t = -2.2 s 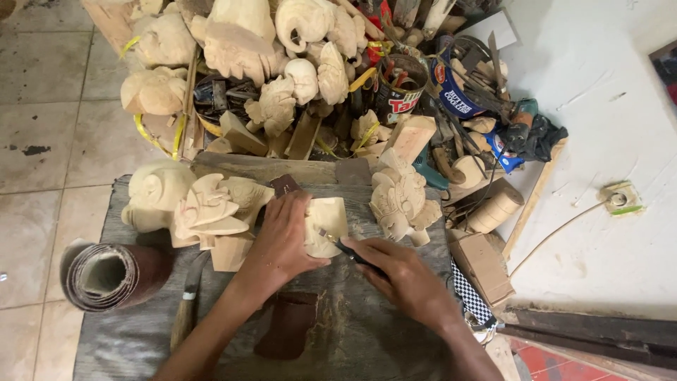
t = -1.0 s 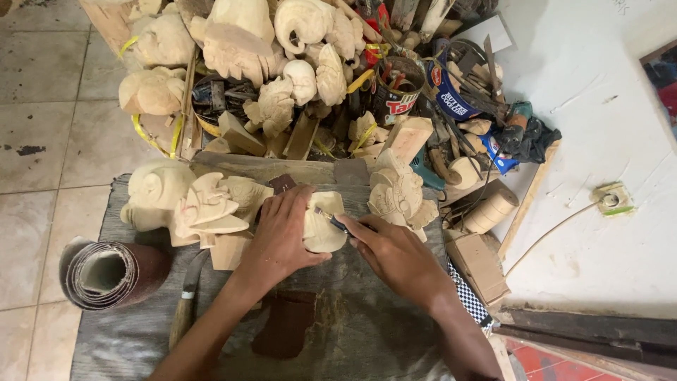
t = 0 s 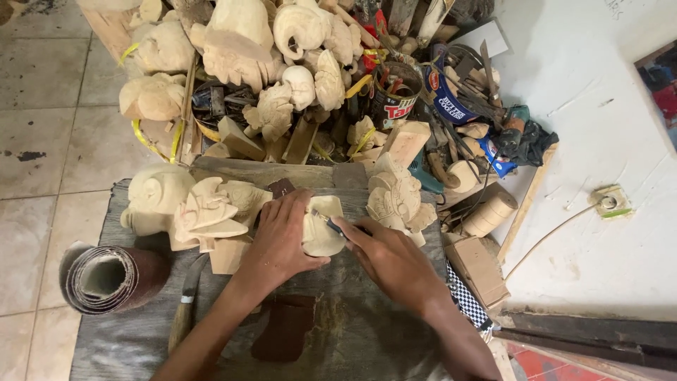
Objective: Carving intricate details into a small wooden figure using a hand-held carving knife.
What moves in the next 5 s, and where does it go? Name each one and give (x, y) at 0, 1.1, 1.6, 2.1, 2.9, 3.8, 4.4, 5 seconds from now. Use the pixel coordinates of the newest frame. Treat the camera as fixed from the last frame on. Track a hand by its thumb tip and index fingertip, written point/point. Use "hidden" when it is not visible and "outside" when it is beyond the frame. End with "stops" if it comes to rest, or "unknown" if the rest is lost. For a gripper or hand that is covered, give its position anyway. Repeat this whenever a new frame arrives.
black-handled rotary carving tool: (341, 233) (342, 237) (340, 236) (342, 238) (346, 250) stops
right hand: (350, 243)/(333, 215) (351, 249)/(336, 221) (349, 249)/(336, 221) (354, 250)/(338, 223) (360, 264)/(342, 236) (356, 258)/(340, 232) (365, 262)/(340, 236) (361, 258)/(340, 231)

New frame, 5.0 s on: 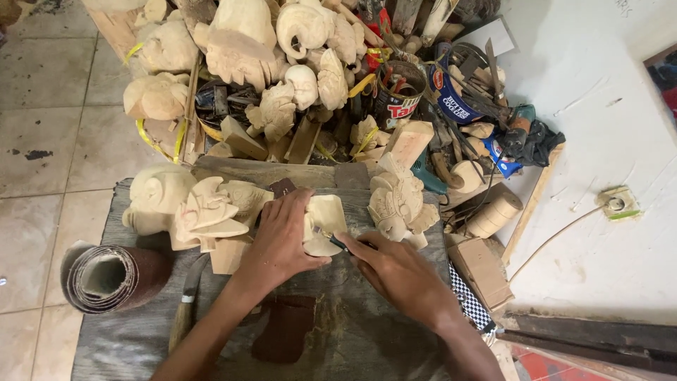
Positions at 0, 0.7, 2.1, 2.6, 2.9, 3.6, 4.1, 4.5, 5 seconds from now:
black-handled rotary carving tool: (346, 249) (345, 242) (363, 225) (360, 231) (359, 228) (358, 239) stops
left hand: (330, 264)/(310, 191) (331, 265)/(308, 194) (316, 274)/(315, 202) stops
right hand: (360, 259)/(339, 232) (360, 252)/(344, 230) (367, 235)/(343, 217) (368, 240)/(338, 227) (372, 240)/(341, 227) (371, 247)/(342, 234) (376, 249)/(342, 235) (378, 248)/(347, 235) (383, 249)/(344, 233)

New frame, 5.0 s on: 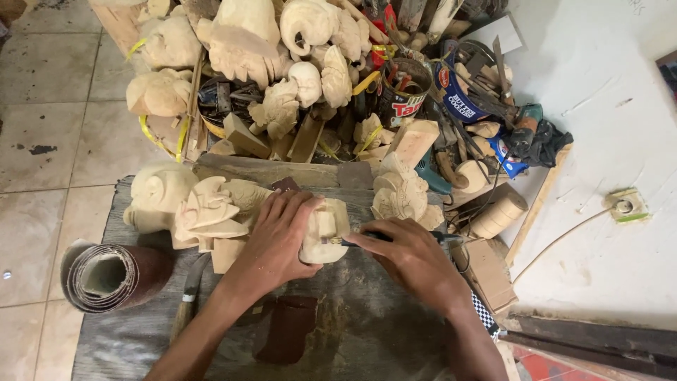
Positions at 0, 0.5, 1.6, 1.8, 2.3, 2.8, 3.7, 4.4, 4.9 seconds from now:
black-handled rotary carving tool: (361, 241) (361, 241) (397, 214) (394, 214) (386, 216) (373, 227) (361, 239) (346, 244) (349, 237)
rounded wooden head carving: (323, 231) (323, 230) (344, 216) (347, 215) (347, 213) (344, 206) stops
small leaf-patterned wooden ornament: (208, 212) (208, 212) (208, 212) (208, 212) (208, 212) (220, 214) (312, 234) stops
left hand: (315, 271)/(321, 203) (316, 271)/(320, 202) (353, 210)/(316, 197) (364, 212)/(324, 195) (366, 251)/(329, 196) (248, 242)/(215, 184) (339, 270)/(300, 202) (322, 262)/(301, 202) (324, 263)/(304, 204)
right hand: (387, 252)/(347, 236) (394, 255)/(345, 234) (399, 223)/(395, 188) (396, 230)/(392, 197) (391, 231)/(378, 204) (375, 238)/(357, 211) (360, 245)/(354, 230) (341, 250)/(331, 240) (346, 244)/(335, 234)

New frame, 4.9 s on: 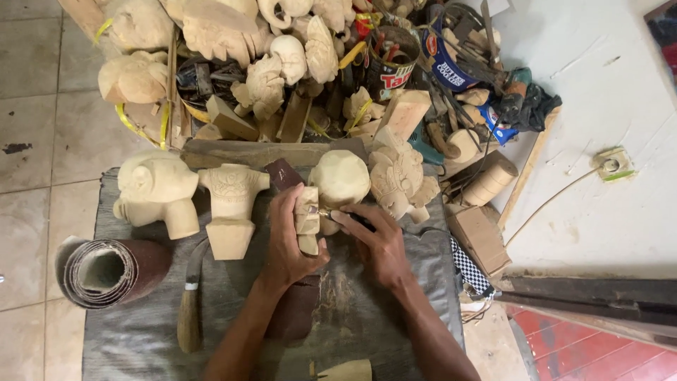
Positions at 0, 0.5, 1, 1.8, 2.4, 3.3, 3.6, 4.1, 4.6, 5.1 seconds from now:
black-handled rotary carving tool: (349, 216) (350, 216) (353, 211) (353, 204) (353, 208) (353, 206) (357, 207) (360, 206) (360, 204) (353, 212)
left hand: (325, 244)/(301, 185) (327, 245)/(301, 186) (325, 245)/(303, 187) (328, 247)/(304, 188) (329, 250)/(302, 189) (333, 249)/(305, 192) (340, 245)/(306, 193) (346, 245)/(310, 196) (345, 242)/(310, 192) (332, 247)/(301, 193)
right hand: (346, 223)/(334, 213) (348, 222)/(336, 212) (350, 219)/(337, 208) (354, 217)/(339, 208) (356, 223)/(338, 212) (354, 221)/(342, 207) (359, 220)/(341, 209) (362, 216)/(342, 205) (364, 217)/(348, 206) (360, 223)/(340, 213)

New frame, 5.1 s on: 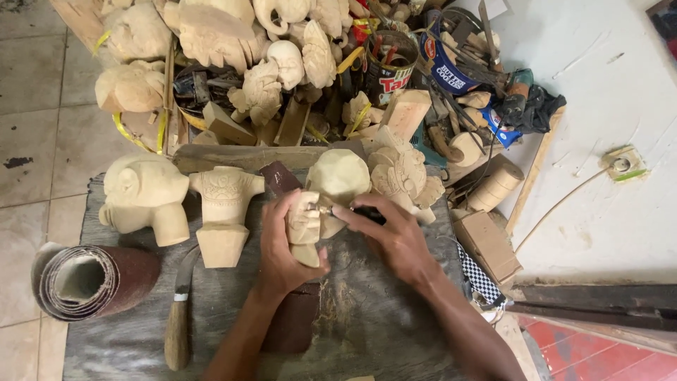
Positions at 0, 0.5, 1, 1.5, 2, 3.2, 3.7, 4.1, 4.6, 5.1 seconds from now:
black-handled rotary carving tool: (351, 213) (349, 218) (352, 219) (348, 221) (344, 228) stops
left hand: (329, 252)/(295, 194) (313, 262)/(295, 196) (306, 262)/(295, 199) (295, 257)/(290, 195) (301, 258)/(291, 197) (325, 257)/(295, 196) (325, 260)/(293, 196) (321, 255)/(292, 193) (321, 259)/(293, 194) (315, 254)/(287, 193)
right hand: (359, 225)/(337, 215) (353, 234)/(339, 223) (353, 232)/(337, 220) (354, 230)/(341, 217) (348, 238)/(334, 225) stops

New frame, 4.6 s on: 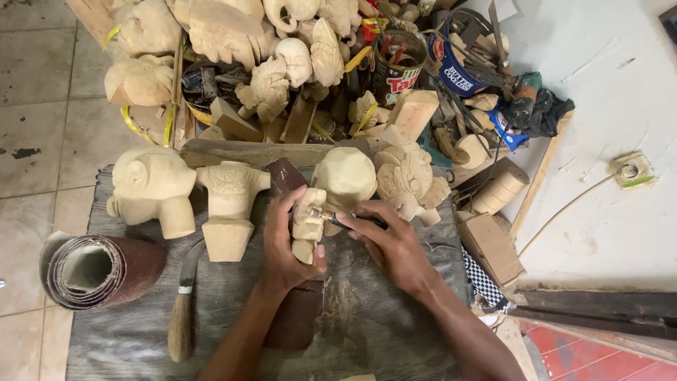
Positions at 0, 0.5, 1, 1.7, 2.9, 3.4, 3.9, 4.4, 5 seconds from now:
left hand: (326, 255)/(299, 188) (320, 250)/(293, 188) (307, 243)/(287, 184) (333, 250)/(304, 187) (334, 250)/(306, 189) (332, 250)/(306, 189) (330, 248)/(301, 188) (329, 251)/(297, 188) (332, 257)/(300, 187)

